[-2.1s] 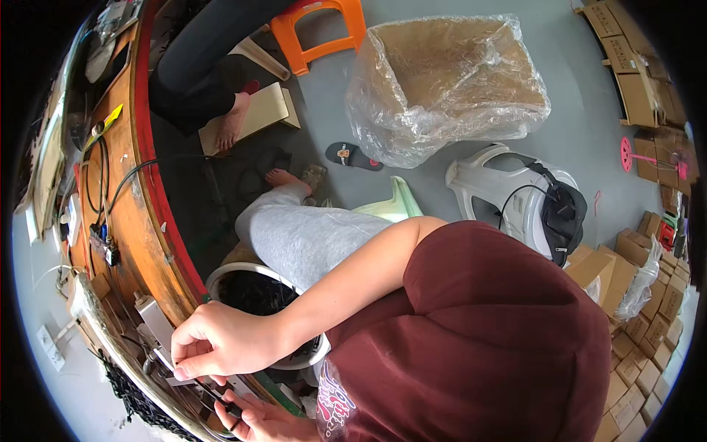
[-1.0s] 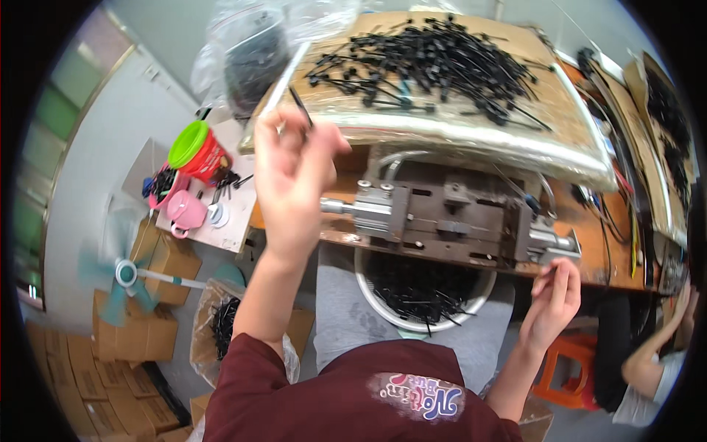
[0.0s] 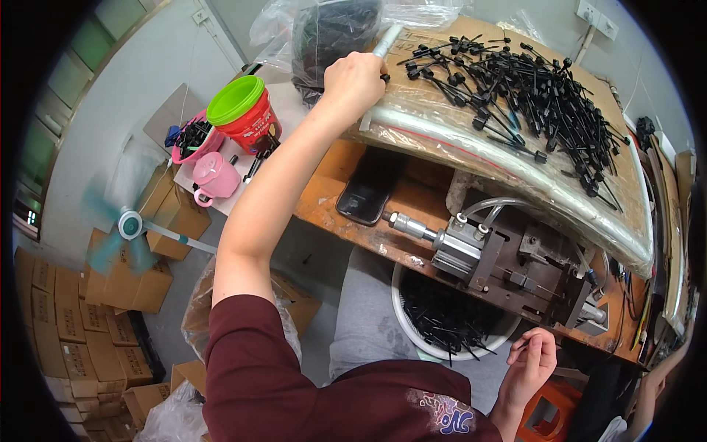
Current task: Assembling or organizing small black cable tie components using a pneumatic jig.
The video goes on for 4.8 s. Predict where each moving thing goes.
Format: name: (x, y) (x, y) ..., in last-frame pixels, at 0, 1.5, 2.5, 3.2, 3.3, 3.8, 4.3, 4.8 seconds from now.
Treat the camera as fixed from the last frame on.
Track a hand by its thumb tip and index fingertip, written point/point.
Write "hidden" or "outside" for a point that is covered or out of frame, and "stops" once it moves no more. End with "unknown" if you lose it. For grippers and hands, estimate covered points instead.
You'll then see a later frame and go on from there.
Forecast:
black plastic stem part: (384, 78) hidden (421, 299) (475, 332) (475, 333) (487, 341) (463, 342) (496, 349)
black cable tie component: hidden hidden (508, 330) (489, 353) (489, 354) (494, 356) (527, 325) (523, 281)
left hand: (384, 81)/(382, 70) (290, 159)/(293, 149) (460, 289)/(446, 300) (493, 324)/(468, 336) (493, 324)/(468, 336) (500, 327)/(478, 337) (495, 354)/(521, 329) (499, 326)/(507, 313)
right hand: (538, 336)/(528, 335) (524, 340)/(514, 340) (516, 332)/(519, 319) (490, 362)/(501, 358) (490, 362)/(501, 358) (488, 362)/(499, 359) (557, 300)/(566, 278) (570, 167)/(573, 164)

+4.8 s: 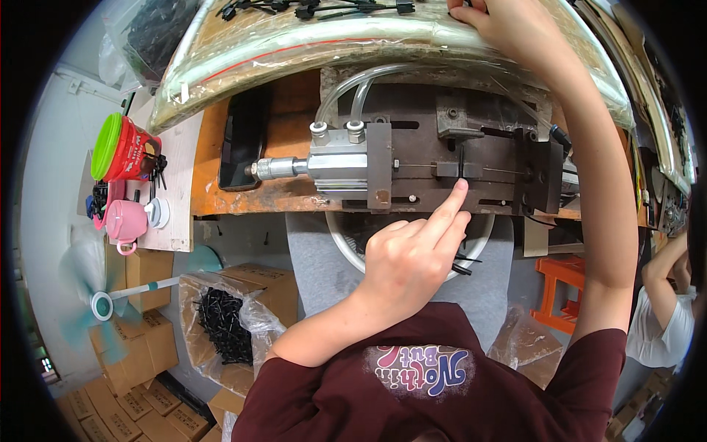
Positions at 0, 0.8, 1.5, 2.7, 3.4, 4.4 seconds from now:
black plastic stem part: (461, 270) (475, 259) hidden hidden hidden hidden
black cable tie component: hidden (482, 8) (464, 269) (462, 192) (456, 160) (458, 172)
black cable tie component: hidden hidden hidden (525, 28) (541, 32) (547, 208)
left hand: (454, 238)/(456, 219) (456, 227)/(459, 210) (454, 228)/(428, 260) (448, 265)/(459, 228) (455, 231)/(457, 212) (452, 240)/(459, 217)
right hand: (460, 9)/(463, 5) (508, 23)/(489, 8) (464, 278)/(479, 268) (530, 91)/(536, 62) (555, 49)/(559, 40) (533, 200)/(539, 160)

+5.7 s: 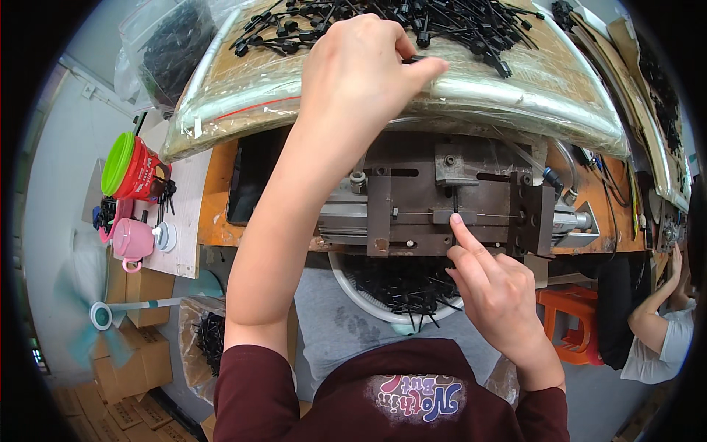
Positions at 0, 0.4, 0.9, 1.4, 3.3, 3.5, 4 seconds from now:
black cable tie component: (413, 59) (438, 139) (451, 214) (456, 205) hidden hidden hidden
bunch of black cable tie components: hidden (482, 45) (460, 55) (457, 59) (516, 44) (509, 51) (525, 53)
black cable tie component: hidden hidden hidden hidden (459, 186) (426, 270) (454, 238)
left hand: (423, 71)/(402, 58) (445, 232)/(458, 192) (449, 278)/(450, 260) (453, 272)/(455, 257) (472, 212)/(470, 124) (455, 265)/(469, 215) (446, 285)/(455, 240)
right hand: (459, 275)/(461, 261) (528, 138)/(530, 115) (481, 52)/(451, 30) (476, 67)/(438, 49) (511, 48)/(507, 22) (503, 57)/(491, 33) (530, 53)/(520, 40)

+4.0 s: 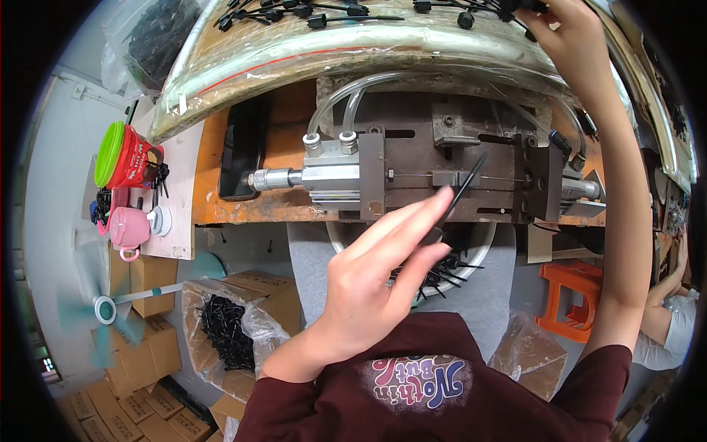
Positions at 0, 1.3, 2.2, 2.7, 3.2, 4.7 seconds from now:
bunch of black cable tie components: (521, 8) (594, 108) (483, 197) (561, 228) (538, 223) hidden
black cable tie component: hidden hidden (483, 257) (456, 173) (455, 192) hidden
black cable tie component: hidden hidden hidden hidden (522, 232) (456, 179)
left hand: (447, 254)/(455, 203) outside/(519, 436) (469, 273)/(481, 239) (450, 241)/(458, 218) (473, 289)/(493, 258) (448, 246)/(456, 225)
right hand: (528, 10)/outside (570, 105)/(588, 86) (502, 233)/(508, 208) (549, 231)/(572, 187) (513, 237)/(519, 212) (545, 253)/(576, 197)

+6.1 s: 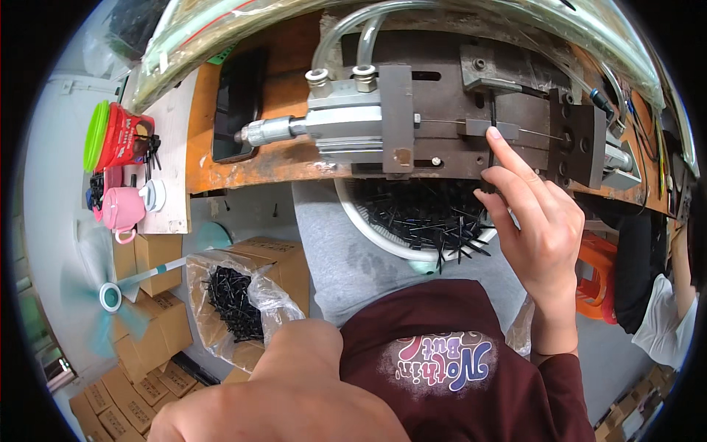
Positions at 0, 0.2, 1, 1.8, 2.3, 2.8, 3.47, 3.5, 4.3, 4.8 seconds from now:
right hand: (492, 192)/(499, 177) (488, 201)/(497, 188) (426, 258)/(419, 240) (411, 274)/(404, 257) (410, 275)/(403, 259) (409, 276)/(400, 258) (444, 265)/(440, 251) (450, 263)/(447, 249) (429, 218)/(426, 180) (433, 294)/(424, 270)

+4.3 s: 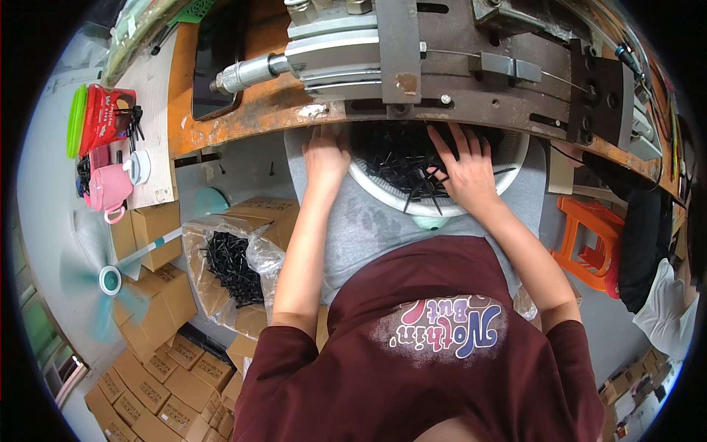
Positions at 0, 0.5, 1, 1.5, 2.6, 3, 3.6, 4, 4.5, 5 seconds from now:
left hand: (343, 136)/(330, 122) (329, 158)/(316, 137) (306, 185)/(306, 165) (268, 204)/(267, 187) (447, 236)/(327, 163) (462, 243)/(368, 117) (479, 356)/(466, 98) (480, 353)/(450, 80) (480, 357)/(470, 116) (478, 380)/(508, 312)
right hand: (435, 170)/(432, 130) (442, 254)/(433, 228) (378, 423)/(390, 403) (275, 368)/(280, 356) (378, 297)/(368, 259) (381, 298)/(399, 256) (400, 278)/(402, 268) (400, 264)/(398, 252) (427, 222)/(418, 236) outside

